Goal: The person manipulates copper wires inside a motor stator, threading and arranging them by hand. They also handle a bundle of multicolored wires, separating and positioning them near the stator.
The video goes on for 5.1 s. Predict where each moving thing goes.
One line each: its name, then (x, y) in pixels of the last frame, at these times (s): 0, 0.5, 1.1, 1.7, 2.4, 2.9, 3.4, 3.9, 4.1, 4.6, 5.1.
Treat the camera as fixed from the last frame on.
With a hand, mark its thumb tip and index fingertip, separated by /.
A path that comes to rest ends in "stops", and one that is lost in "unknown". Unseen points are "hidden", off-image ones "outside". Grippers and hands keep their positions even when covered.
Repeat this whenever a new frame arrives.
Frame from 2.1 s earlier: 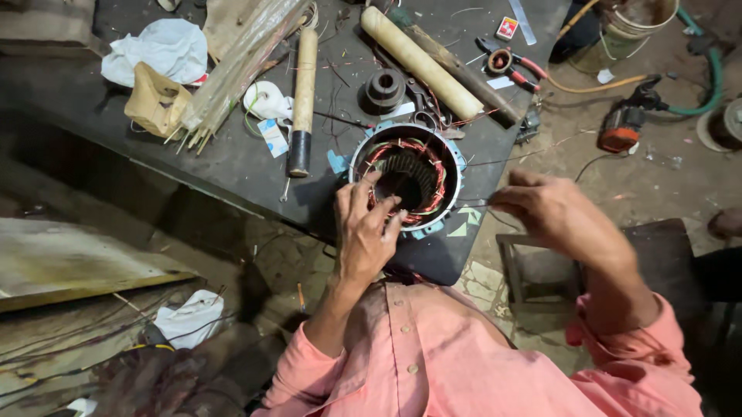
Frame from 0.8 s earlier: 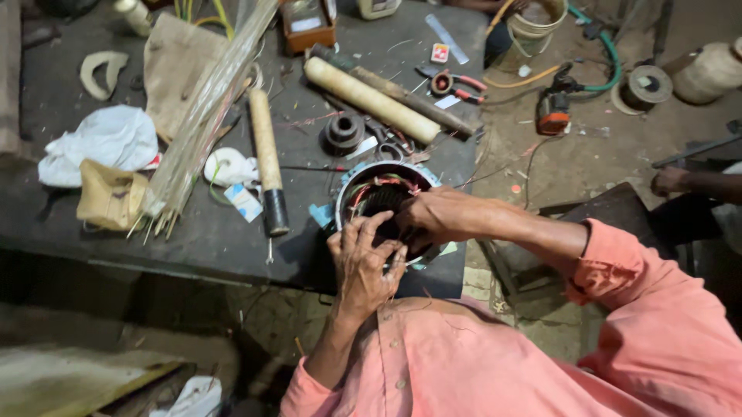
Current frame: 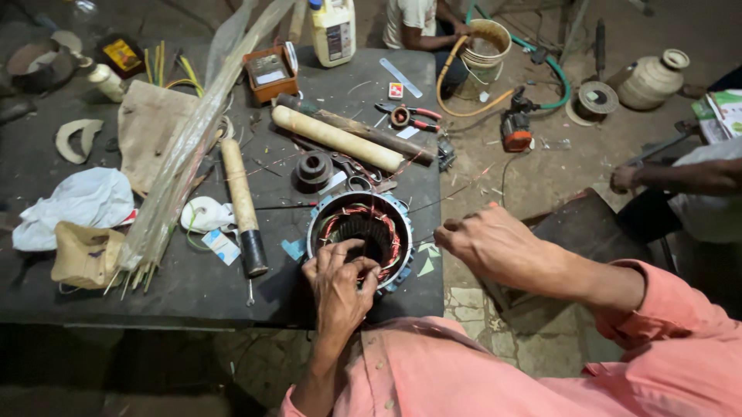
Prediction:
left hand: (375, 273)/(373, 268) (371, 271)/(369, 263) (375, 273)/(375, 270) (343, 284)/(341, 273) (330, 292)/(324, 283) (361, 276)/(354, 252) (307, 288)/(303, 282) (162, 308)/(155, 305) (155, 296)/(147, 293) (180, 148)/(170, 132) (207, 77)/(209, 80)
right hand: (450, 247)/(443, 235) (393, 267)/(390, 260) (584, 205)/(553, 188) (510, 257)/(488, 236) (422, 273)/(424, 263) (389, 255)/(374, 230) (391, 236)/(379, 216) (395, 235)/(395, 222) (392, 237)/(391, 230) (390, 245)/(389, 232) (386, 251)/(387, 232)

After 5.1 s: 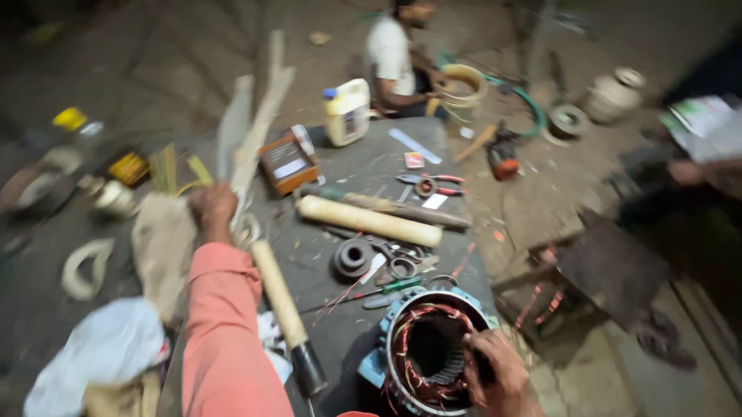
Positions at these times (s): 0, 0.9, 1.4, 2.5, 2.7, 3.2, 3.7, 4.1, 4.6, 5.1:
bundle of multicolored wires: (191, 176) (203, 158) (274, 336) (528, 391) (519, 375) (549, 341) (489, 329) (476, 339) (468, 346) (518, 364)
left hand: (231, 183)/(230, 183) (177, 160)/(150, 131) outside/(218, 378) outside outside outside outside outside outside outside/(578, 413)
right hand: (469, 352)/(471, 335) (466, 344)/(470, 332) (470, 342)/(471, 330) outside/(586, 395) (617, 397)/(592, 388) (623, 345)/(598, 360) (588, 347)/(561, 326) (600, 382)/(638, 335) (547, 397)/(533, 385) (529, 310)/(499, 301)

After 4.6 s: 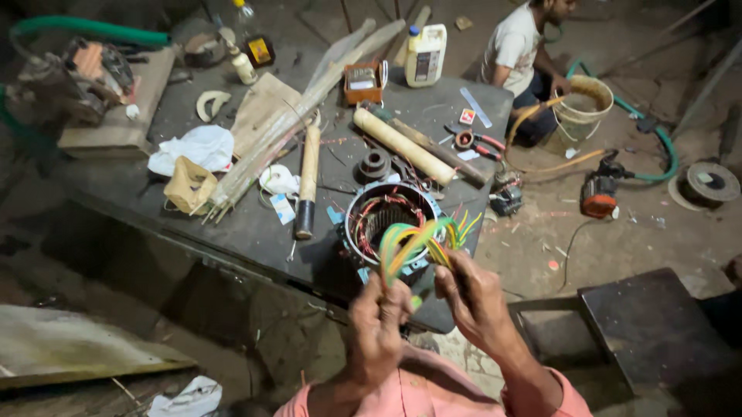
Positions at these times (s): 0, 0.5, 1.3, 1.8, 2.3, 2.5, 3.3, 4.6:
bundle of multicolored wires: (415, 237) (454, 279) (450, 288) (478, 307) (454, 292) (480, 278) (559, 351) (551, 333)
left hand: (396, 288)/(409, 283) (447, 319)/(457, 288) (443, 316)/(449, 293) (450, 345)/(486, 323) (479, 374)/(508, 338) (484, 407)/(525, 384) (477, 339)/(503, 320) (337, 312)/(361, 288)
right hand: (440, 270)/(436, 261) (468, 215)/(451, 205) (461, 315)/(465, 269) (447, 306)/(438, 291) (453, 261)/(455, 243) (502, 236)/(511, 218) outside/(495, 392) outside

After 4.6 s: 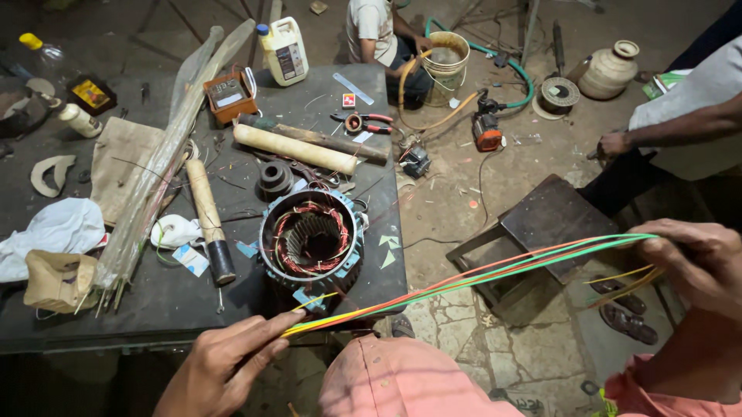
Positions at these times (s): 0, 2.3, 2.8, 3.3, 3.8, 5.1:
bundle of multicolored wires: (475, 276) (242, 114) (269, 160) stops
single green wire: hidden hidden (298, 155) (330, 145) (329, 128) (515, 188)
left hand: (281, 346)/(297, 311) (62, 97)/(48, 41) (183, 313)/(158, 299) (192, 337)/(172, 327) (192, 333)/(170, 323) (424, 234)/(421, 218)
right hand: (650, 243)/(634, 241) (365, 125)/(365, 126) (347, 152)/(348, 153) (353, 145)/(353, 144) (357, 121)/(361, 121) (548, 197)/(544, 153)

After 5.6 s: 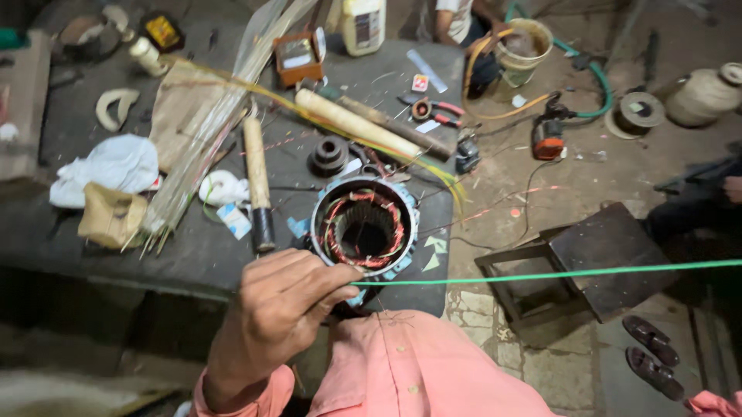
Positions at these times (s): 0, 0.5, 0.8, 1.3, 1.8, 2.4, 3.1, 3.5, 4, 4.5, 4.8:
single green wire: (545, 276) (482, 339) (398, 353) (491, 265) hidden hidden (418, 224) (415, 239) (430, 252) (431, 244) (421, 188)
left hand: (358, 293)/(351, 275) (352, 371)/(357, 355) (375, 365)/(383, 345) (293, 262)/(292, 250) (298, 205)/(308, 205) (301, 242)/(306, 238) (350, 242)/(350, 236) (325, 236)/(342, 241) (341, 252)/(346, 246) (380, 271)/(377, 263) (388, 276)/(386, 267)

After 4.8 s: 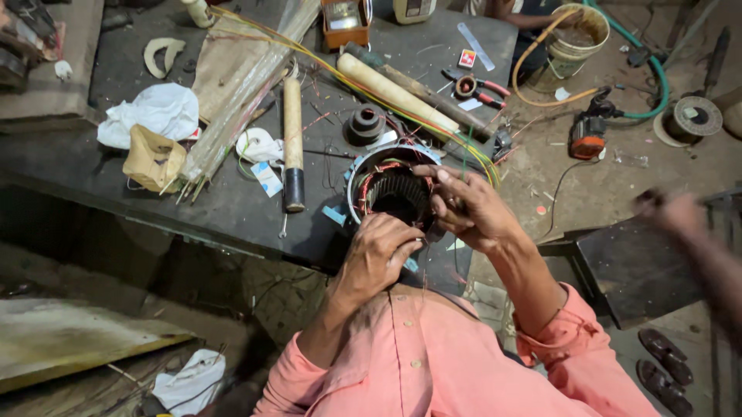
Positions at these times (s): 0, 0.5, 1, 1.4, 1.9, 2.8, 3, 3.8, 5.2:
single green wire: (466, 160) (488, 189) (494, 183) (492, 188) (482, 199) (443, 251) (436, 249) (394, 235) (413, 266)
left hand: (420, 246)/(419, 237) (427, 247)/(425, 238) (431, 240)/(426, 237) (422, 244)/(426, 234) (422, 242)/(425, 233) (389, 214)/(399, 206) (363, 235)/(380, 222) (360, 232)/(368, 219) (401, 267)/(402, 258)
right hand: (445, 178)/(422, 175) (463, 192)/(446, 186) (465, 190)/(447, 185) (465, 190)/(448, 185) (451, 211)/(444, 208) (462, 263)/(453, 246) (442, 260)/(434, 239) (416, 252)/(405, 232) (433, 276)/(427, 274)

